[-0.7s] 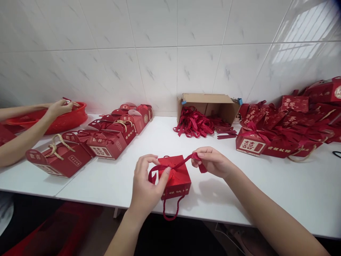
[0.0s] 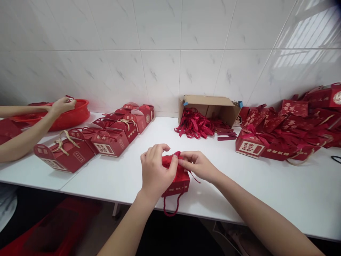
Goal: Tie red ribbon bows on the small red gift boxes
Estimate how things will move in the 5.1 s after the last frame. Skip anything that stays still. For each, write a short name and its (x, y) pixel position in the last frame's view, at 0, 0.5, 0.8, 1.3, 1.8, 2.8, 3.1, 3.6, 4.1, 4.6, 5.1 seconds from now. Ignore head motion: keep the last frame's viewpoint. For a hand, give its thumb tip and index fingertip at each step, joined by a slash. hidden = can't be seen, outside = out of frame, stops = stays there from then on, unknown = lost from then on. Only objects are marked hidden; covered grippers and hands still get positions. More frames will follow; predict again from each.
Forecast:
red satin ribbon: (177, 156) (171, 163) (168, 164) (173, 153) (171, 158) (171, 161) (171, 160) (171, 162) (173, 160) (178, 166) (176, 170)
left hand: (173, 156)/(170, 152) (163, 162)/(157, 164) (161, 162)/(151, 176) (177, 139)/(180, 148) (168, 160)/(171, 159) (168, 164)/(164, 165) (169, 163)/(165, 166) (170, 161)/(164, 164) (171, 165)/(169, 166) (172, 166)/(173, 167) (168, 167)/(175, 169)
right hand: (177, 161)/(173, 160) (175, 163)/(174, 167) (173, 162)/(173, 167) (171, 165)/(171, 168) (171, 163)/(172, 169) (175, 162)/(172, 159) (175, 165)/(170, 161) (174, 165)/(171, 169) (176, 163)/(172, 166) (188, 165)/(183, 156) (180, 167)/(178, 151)

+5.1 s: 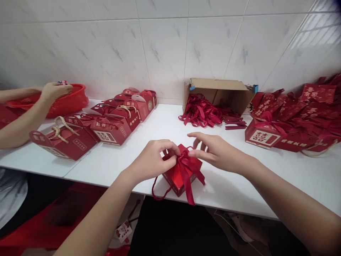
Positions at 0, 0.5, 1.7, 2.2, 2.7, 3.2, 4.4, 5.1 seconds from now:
left hand: (174, 156)/(182, 159) (172, 157)/(181, 156) (171, 154)/(173, 158) (177, 158)/(176, 159) (172, 157)/(170, 158) (179, 158)/(176, 162) (178, 158)/(173, 160) (185, 154)/(170, 159)
right hand: (189, 158)/(186, 140) (187, 156)/(180, 151) (190, 159)/(174, 168) (190, 162)/(177, 170) (190, 162)/(174, 169) (190, 162)/(175, 170) (191, 152)/(187, 153) (192, 153)/(190, 150)

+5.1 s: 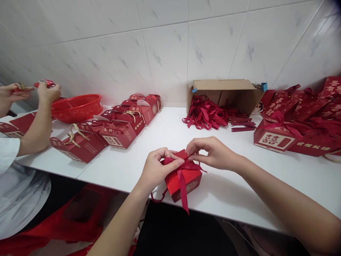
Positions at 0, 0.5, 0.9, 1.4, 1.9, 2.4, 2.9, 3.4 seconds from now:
small red gift box with red cord handles: (183, 178) (181, 178) (180, 181) (179, 183) (176, 182) (178, 182) (176, 179) (175, 170)
red satin ribbon: (181, 165) (181, 165) (179, 167) (175, 168) (175, 165) (176, 167) (173, 166) (175, 158)
left hand: (183, 160)/(168, 164) (182, 166)/(168, 167) (179, 164)/(175, 164) (175, 158)/(166, 169) (176, 161)/(168, 166) (180, 165)/(172, 169) (164, 155)/(163, 151) (148, 160)/(149, 151)
right hand: (191, 159)/(188, 156) (193, 157)/(195, 155) (191, 158)/(186, 152) (177, 168)/(175, 168) (182, 161)/(179, 157) (186, 158)/(193, 151) (194, 158)/(189, 143) (185, 181)/(182, 142)

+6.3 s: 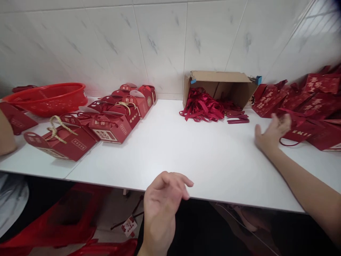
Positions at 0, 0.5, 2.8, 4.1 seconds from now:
small red gift box with gold rope handles: (63, 141) (63, 141) (161, 163) (177, 162)
red satin ribbon: hidden (232, 121) (259, 142) (253, 154)
left hand: (179, 183)/(180, 198) (181, 165)/(176, 169) (161, 177)/(131, 146) (184, 176)/(169, 140)
right hand: (255, 125)/(273, 114) (235, 122)/(232, 121) (226, 118)/(218, 121) (222, 144)/(212, 147)

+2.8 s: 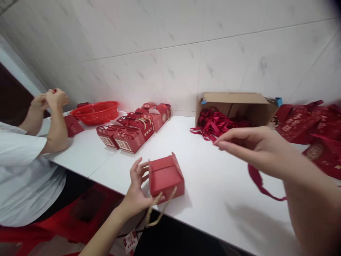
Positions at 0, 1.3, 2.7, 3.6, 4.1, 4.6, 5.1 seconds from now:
small red gift box with gold rope handles: (166, 178) (185, 179) (187, 184) (186, 185) (188, 183) (192, 187) (189, 191)
red satin ribbon: (257, 178) (252, 190) (241, 187) (242, 191) (249, 193) (258, 195) (211, 180)
left hand: (160, 193)/(139, 158) (182, 198)/(173, 157) (181, 199)/(176, 160) (181, 201)/(176, 159) (181, 200)/(176, 160) (174, 183)/(172, 172) (164, 172)/(163, 186)
right hand: (221, 146)/(217, 146) (218, 171)/(209, 172) (206, 177)/(198, 175) (206, 169)/(206, 173) unknown

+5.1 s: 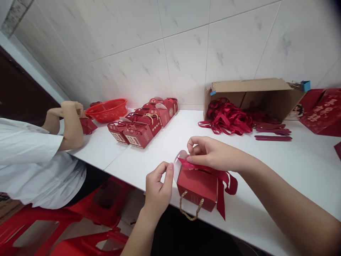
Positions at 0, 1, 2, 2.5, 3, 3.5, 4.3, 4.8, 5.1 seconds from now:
small red gift box with gold rope handles: (198, 185) (206, 189) (203, 184) stops
red satin ribbon: (221, 176) (207, 170) (202, 165) (201, 168) (203, 167) (203, 167) (199, 167) (194, 167) (196, 167)
left hand: (171, 166)/(171, 180) (177, 165)/(176, 178) (176, 175)/(182, 178) (169, 177)/(170, 195) (166, 168)/(161, 184) (162, 167)/(160, 166) (163, 169)/(169, 160) (148, 161)/(146, 157) (134, 153)/(134, 158)
right hand: (188, 161)/(191, 155) (190, 158)/(194, 156) (227, 176)/(229, 187) (242, 162)/(236, 161) (264, 154)/(262, 143) (270, 158)/(258, 147) (242, 165)/(238, 152) (266, 156)/(255, 150) (275, 147)/(268, 140)

